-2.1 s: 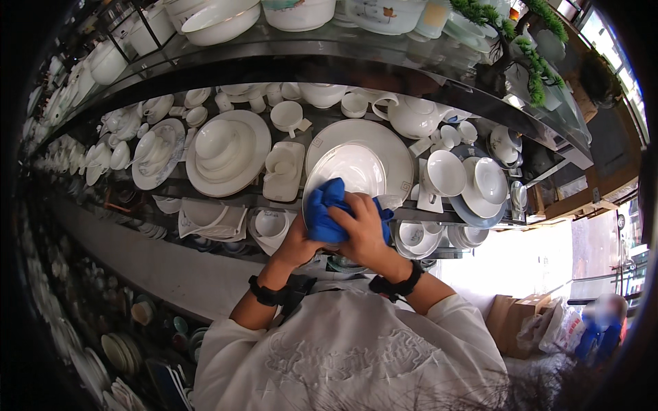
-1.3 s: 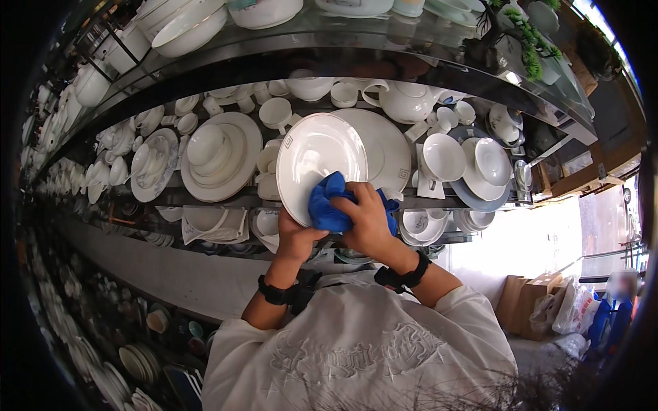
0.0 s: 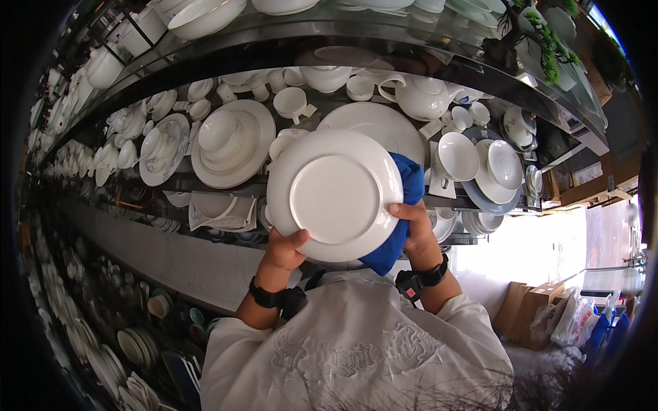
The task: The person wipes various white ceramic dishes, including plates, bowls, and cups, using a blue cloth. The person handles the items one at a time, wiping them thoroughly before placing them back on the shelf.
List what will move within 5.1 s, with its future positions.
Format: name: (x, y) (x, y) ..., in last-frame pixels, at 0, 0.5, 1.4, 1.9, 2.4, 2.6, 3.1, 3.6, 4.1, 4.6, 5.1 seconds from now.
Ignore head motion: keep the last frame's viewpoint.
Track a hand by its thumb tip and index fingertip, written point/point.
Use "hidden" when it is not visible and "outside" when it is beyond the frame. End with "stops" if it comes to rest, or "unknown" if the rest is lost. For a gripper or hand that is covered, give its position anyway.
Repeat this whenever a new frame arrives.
blue cloth: (404, 200) (369, 155) (359, 174) (355, 198) (421, 151) (413, 212) (404, 224) (392, 227) (409, 220) (385, 174) (370, 158)
medium white plate with thin rim line: (334, 195) (339, 197) (337, 183) (314, 148) (373, 193) (365, 193) (360, 176) (351, 172) (360, 175) (323, 206) (268, 234)
left hand: (304, 234)/(304, 193) (337, 243)/(335, 202) (308, 199)/(323, 179) (270, 174)/(302, 152) (340, 238)/(378, 223) (331, 230)/(373, 226) (313, 210)/(317, 180) (320, 197)/(318, 184) (334, 196)/(332, 185) (281, 228)/(281, 206) (230, 258)/(231, 235)
right hand: (391, 207)/(383, 169) (365, 180)/(375, 145) (369, 198)/(361, 175) (360, 217)/(358, 199) (436, 163)/(404, 148) (418, 187)/(402, 169) (404, 201)/(404, 179) (390, 205)/(391, 186) (409, 213)/(415, 190) (378, 198)/(390, 164) (374, 167)/(366, 148)

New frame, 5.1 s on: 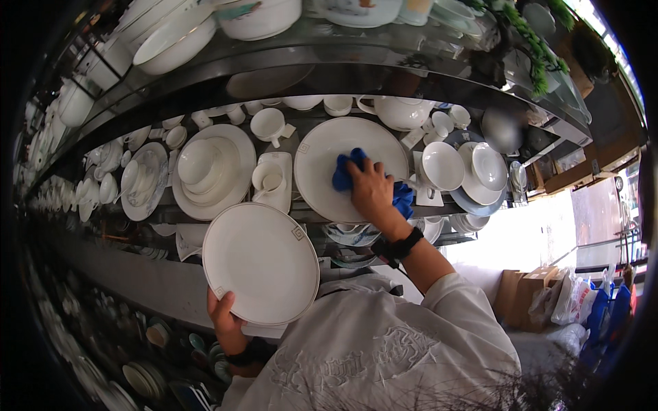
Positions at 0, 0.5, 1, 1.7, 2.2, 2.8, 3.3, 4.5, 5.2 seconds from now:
blue cloth: (355, 175) (329, 181) (323, 146) (360, 142) (333, 177) (398, 233) (391, 214) (504, 215) (505, 200)
medium white plate with thin rim line: (261, 263) (256, 263) (276, 266) (287, 262) (302, 249) (341, 194) (347, 177) (350, 168) (350, 168)
left hand: (227, 292)/(224, 268) (228, 292)/(226, 272) (244, 294)/(243, 273) (253, 286)/(251, 265) (266, 272)/(266, 252) (318, 215)/(314, 198) (326, 192)/(322, 186) (458, 221)/(452, 197) (472, 181)/(461, 159)
right hand: (359, 184)/(349, 165) (332, 190)/(315, 177) (326, 155)/(314, 140) (358, 144)/(352, 129) (338, 191)/(331, 167) (403, 231)/(400, 211) (391, 205)/(392, 190) (516, 207)/(508, 196) (515, 194)/(507, 182)

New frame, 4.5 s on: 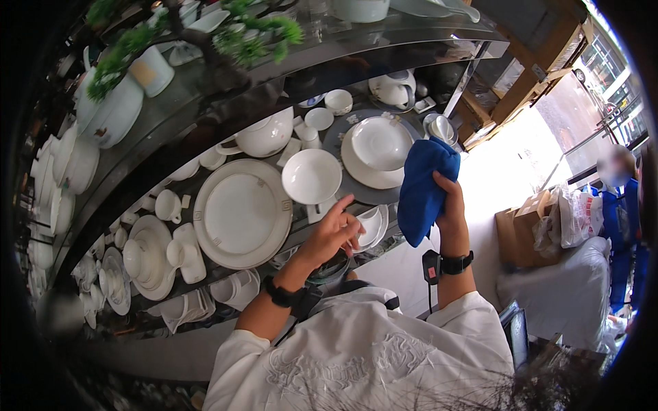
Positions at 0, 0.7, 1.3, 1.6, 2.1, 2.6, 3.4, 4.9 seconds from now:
blue cloth: (426, 187) (424, 168) (320, 222) (279, 238) (284, 229) (280, 231) (365, 200) (269, 231)
small white shallow dish: (381, 143) (382, 141) (254, 198) (242, 214) (250, 207) (245, 208) (236, 216) (236, 216)
small white bowl: (311, 176) (311, 176) (311, 176) (311, 176) (311, 176) (311, 176) (311, 176) (230, 212)
left hand: (356, 224)/(350, 197) (372, 166)/(352, 147) (247, 228)/(227, 204) (235, 232)/(225, 213) (243, 227)/(227, 215) (238, 230)/(221, 217) (305, 216)/(291, 186) (242, 235)/(231, 226)
right hand: (434, 173)/(426, 161) (430, 156)/(421, 145) (321, 227)/(319, 194) (272, 229)/(271, 214) (276, 221)/(274, 205) (270, 223)/(270, 209) (369, 185)/(361, 173) (264, 223)/(263, 209)

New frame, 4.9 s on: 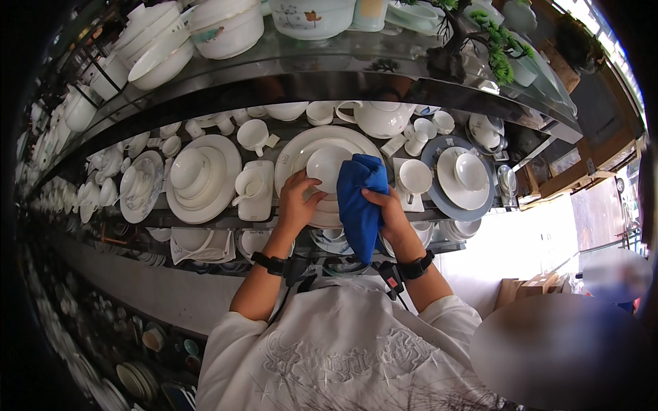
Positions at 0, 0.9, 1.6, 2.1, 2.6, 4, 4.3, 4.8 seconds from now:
blue cloth: (361, 201) (352, 234) (316, 261) (270, 235) (253, 244) (354, 264) (359, 261) (362, 258)
white ceramic spoon: (247, 190) (247, 190) (243, 195) (254, 258) (252, 213) (322, 174) (329, 179) (328, 175)
left hand: (324, 195)/(317, 183) (232, 196)/(262, 215) (247, 206)/(254, 222) (262, 269)/(256, 270) (248, 263)/(244, 264) (311, 197)/(309, 215) (319, 192)/(319, 208) (302, 204)/(301, 209)
right hand: (364, 191)/(360, 180) (352, 233)/(353, 207) (311, 264)/(330, 233) (278, 253)/(270, 223) (261, 265)/(256, 230) (361, 267)/(361, 237) (366, 263)/(366, 236) (370, 261)/(369, 232)

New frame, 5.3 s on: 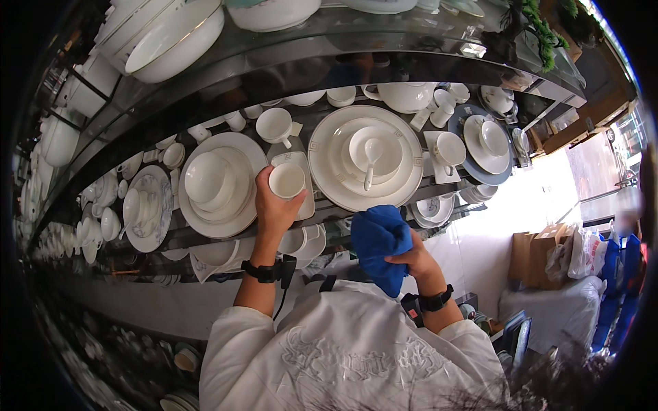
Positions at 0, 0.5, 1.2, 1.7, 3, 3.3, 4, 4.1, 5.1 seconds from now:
blue cloth: (380, 245) (315, 236) (330, 271) (335, 276) (332, 221) (324, 223) (417, 218) (430, 218) (437, 220)
white handleless cup: (287, 182) (286, 244) (291, 266) (299, 261) (304, 241) (291, 233) (347, 163) (363, 146) (373, 136)
left hand: (303, 194)/(273, 165) (308, 264)/(290, 219) (310, 289)/(299, 233) (308, 269)/(298, 238) (298, 257)/(289, 216) (306, 259)/(278, 211) (356, 184)/(338, 143) (368, 166)/(352, 129) (375, 153)/(361, 118)
right hand: (386, 261)/(378, 221) (330, 258)/(316, 233) (338, 282)/(324, 272) (330, 284)/(314, 273) (327, 231)/(331, 197) (310, 247)/(327, 199) (442, 214)/(424, 191) (456, 211)/(438, 189) (459, 211)/(444, 194)

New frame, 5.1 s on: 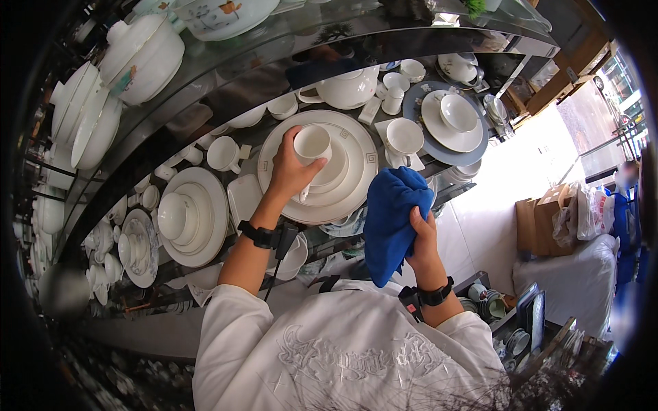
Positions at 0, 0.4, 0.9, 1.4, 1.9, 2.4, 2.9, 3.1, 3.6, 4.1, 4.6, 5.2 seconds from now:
blue cloth: (395, 220) (391, 217) (388, 222) (326, 254) (286, 231) (282, 216) (250, 259) (242, 258) (240, 253) (229, 272) (258, 270) (231, 237)
white rectangular dish: (246, 202) (246, 202) (246, 202) (247, 205) (254, 235) (253, 248) (242, 249) (235, 253) (230, 273) (202, 264) (207, 261) (239, 258)
left hand: (322, 160)/(301, 128) (321, 163)/(299, 126) (273, 222)/(244, 197) (270, 222)/(243, 203) (280, 268)/(248, 242) (260, 282)/(246, 243) (252, 287)/(236, 245) (237, 286)/(234, 251) (209, 290)/(225, 253) (188, 301)/(198, 250) (220, 287)/(215, 252) (259, 282)/(257, 264)
right hand: (415, 208)/(402, 189) (410, 204)/(398, 187) (407, 224)/(394, 193) (331, 271)/(322, 228) (266, 240)/(277, 205) (269, 237)/(275, 200) (267, 271)/(239, 255) (259, 276)/(229, 259) (257, 268)/(234, 256) (221, 303)/(219, 250) (247, 285)/(243, 248) (245, 255)/(227, 228)

